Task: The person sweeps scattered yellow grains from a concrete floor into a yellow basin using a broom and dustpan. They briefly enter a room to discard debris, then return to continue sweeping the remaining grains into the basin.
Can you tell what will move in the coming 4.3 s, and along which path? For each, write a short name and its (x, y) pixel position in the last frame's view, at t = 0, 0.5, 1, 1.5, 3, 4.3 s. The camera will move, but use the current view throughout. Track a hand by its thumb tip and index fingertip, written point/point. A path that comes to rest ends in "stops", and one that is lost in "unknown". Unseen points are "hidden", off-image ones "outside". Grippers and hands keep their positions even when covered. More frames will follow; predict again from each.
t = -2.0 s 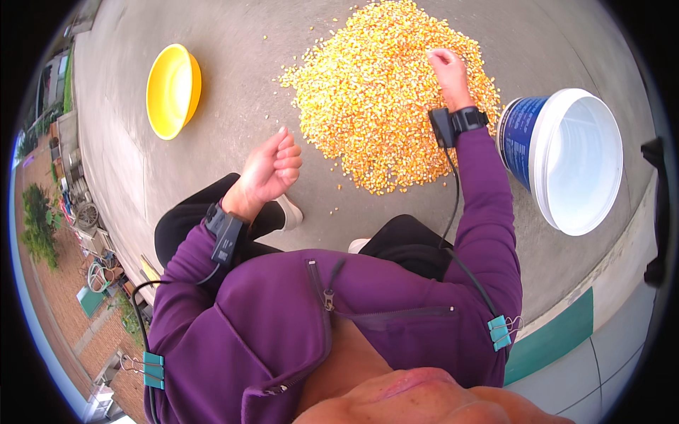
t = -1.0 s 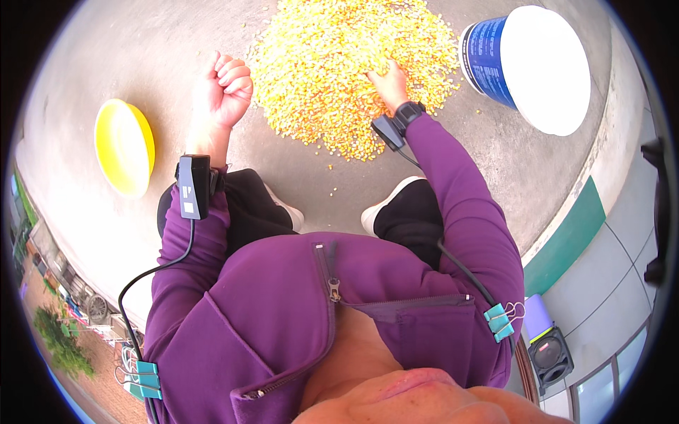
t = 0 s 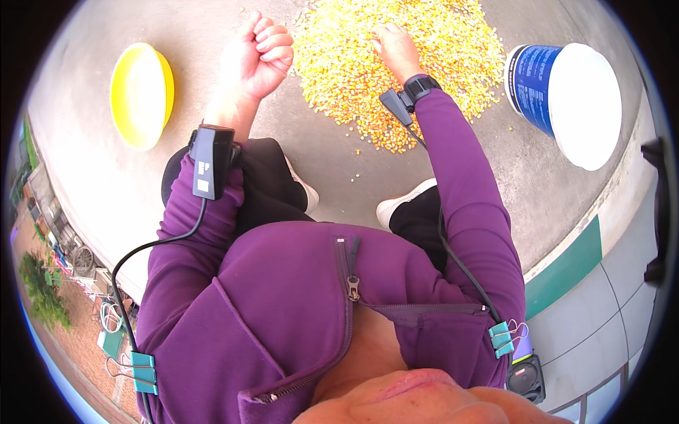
left hand: (260, 13)/(253, 37) (270, 19)/(261, 42) (268, 28)/(262, 49) (279, 26)/(275, 46) (295, 26)/(320, 31) (292, 23)/(300, 12)
right hand: (374, 39)/(375, 35) (386, 31)/(388, 30) (365, 21)/(368, 21) (410, 17)/(409, 15) (318, 51)/(315, 39) (389, 58)/(385, 50)

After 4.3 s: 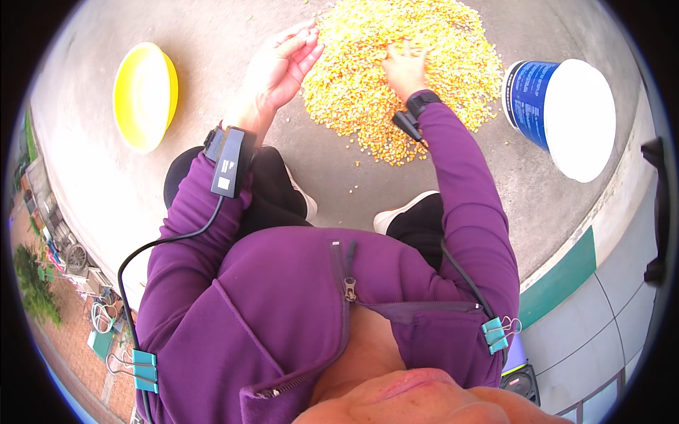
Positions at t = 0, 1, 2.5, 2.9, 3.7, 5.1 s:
pile of yellow corn kernels: (399, 72) (395, 97) (391, 98) (394, 92) (396, 83) (389, 84)
left hand: (302, 34)/(310, 24) (264, 8)/outside (273, 13)/(279, 1) (272, 12)/outside (267, 20)/(274, 6) (259, 19)/(264, 6)
right hand: (391, 72)/(388, 64) (508, 64)/(502, 17) (467, 76)/(449, 48) (385, 136)/(370, 116) (374, 118)/(370, 105) (452, 59)/(437, 41)

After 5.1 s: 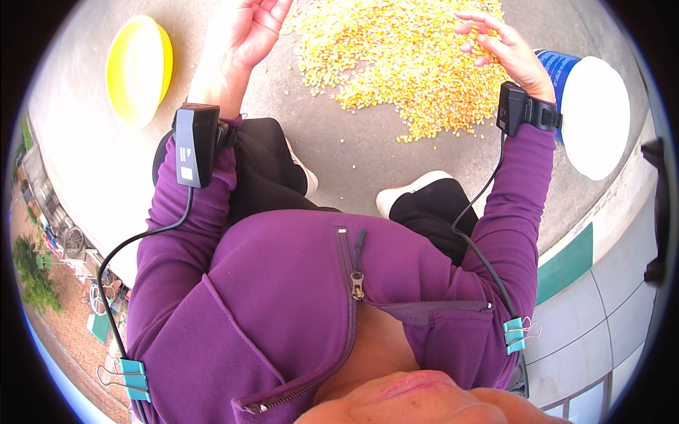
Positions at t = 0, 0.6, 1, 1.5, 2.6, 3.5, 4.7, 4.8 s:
pile of yellow corn kernels: (403, 55) (410, 47) (409, 47) (410, 51) (400, 37) stops
left hand: outside outside outside outside (260, 5)/outside (292, 4)/outside (230, 12)/(251, 9) (235, 12)/(251, 13)
right hand: (476, 36)/(460, 16) (360, 21)/(356, 6) (387, 12)/(385, 8) (463, 48)/(453, 40) (366, 6)/(372, 3) outside (389, 32)/(388, 28) (384, 16)/(386, 12)

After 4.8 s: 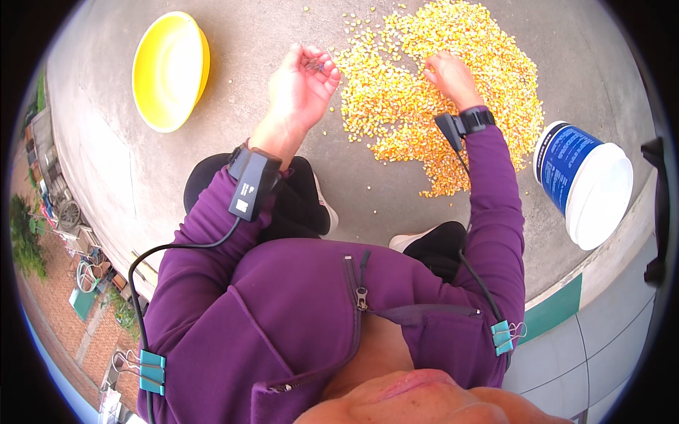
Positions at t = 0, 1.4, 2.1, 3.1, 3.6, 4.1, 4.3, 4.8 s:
handful of small dark debris: (314, 66) (325, 54) (330, 60) (344, 54) (340, 56) (334, 54) (335, 54) (354, 67)
pile of yellow corn kernels: (443, 95) (448, 109) (449, 127) (459, 130) stops
left hand: (296, 47)/(314, 54) (309, 34)/(322, 44) (312, 28)/(327, 43) (328, 29)/(343, 46) (327, 32)/(342, 47) (319, 30)/(335, 44) (318, 30)/(336, 45) (338, 42)/(354, 56)
right hand: (430, 72)/(432, 68) (431, 127)/(429, 120) (467, 137)/(458, 118) (377, 210)/(363, 199) (407, 127)/(409, 125) (405, 125)/(407, 123) (416, 124)/(418, 125) (419, 114)/(418, 110)

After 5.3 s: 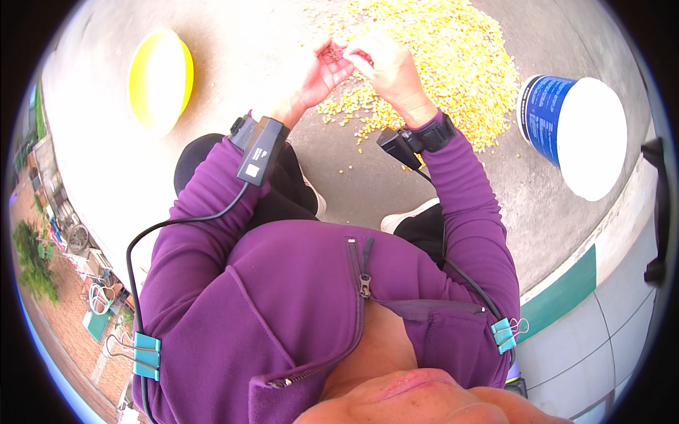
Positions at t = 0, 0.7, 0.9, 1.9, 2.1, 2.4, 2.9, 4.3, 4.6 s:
pile of yellow corn kernels: (430, 70) (430, 70) (430, 70) (430, 84) (418, 80) (403, 76) (417, 75) (408, 71) (408, 71)
left hand: (325, 38)/(340, 42) (343, 37)/(347, 36) (337, 36)/(341, 34) (331, 28)/(336, 25) (326, 27)/(331, 24) (319, 32)/(322, 28) (326, 28)/(331, 25) (310, 31)/(315, 28) (313, 31)/(317, 28)
right hand: (355, 59)/(349, 48) (384, 70)/(386, 46) (475, 66)/(490, 61) (494, 71)/(483, 41) (492, 64)/(489, 50) (486, 66)/(502, 65) (452, 84)/(460, 73) (433, 51)/(439, 49) (458, 53)/(453, 53)

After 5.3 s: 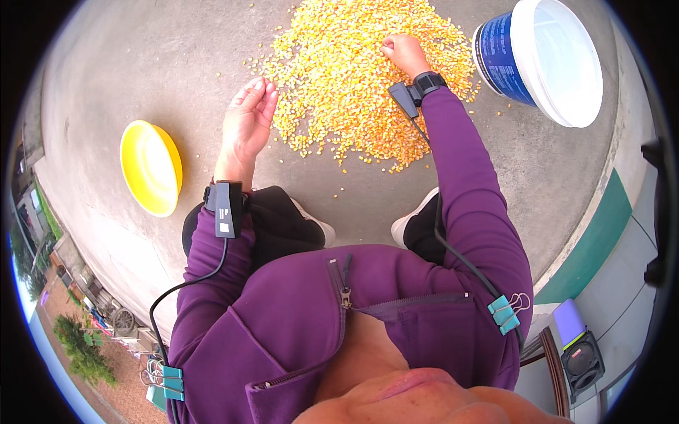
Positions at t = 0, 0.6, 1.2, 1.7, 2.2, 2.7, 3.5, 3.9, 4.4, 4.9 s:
left hand: (257, 85)/(260, 80) (281, 71)/(285, 67) (264, 41)/(286, 37) (285, 40)/(291, 31) (249, 87)/(248, 77) (147, 233)/(141, 212) unknown
right hand: (382, 48)/(384, 46) (386, 22)/(388, 23) (289, 56)/(284, 43) (309, 42)/(299, 15) (376, 175)/(369, 170) (398, 257)/(398, 262) (362, 384)/(363, 384) (289, 376)/(290, 373) (388, 413)/(390, 409) (363, 400)/(360, 399)

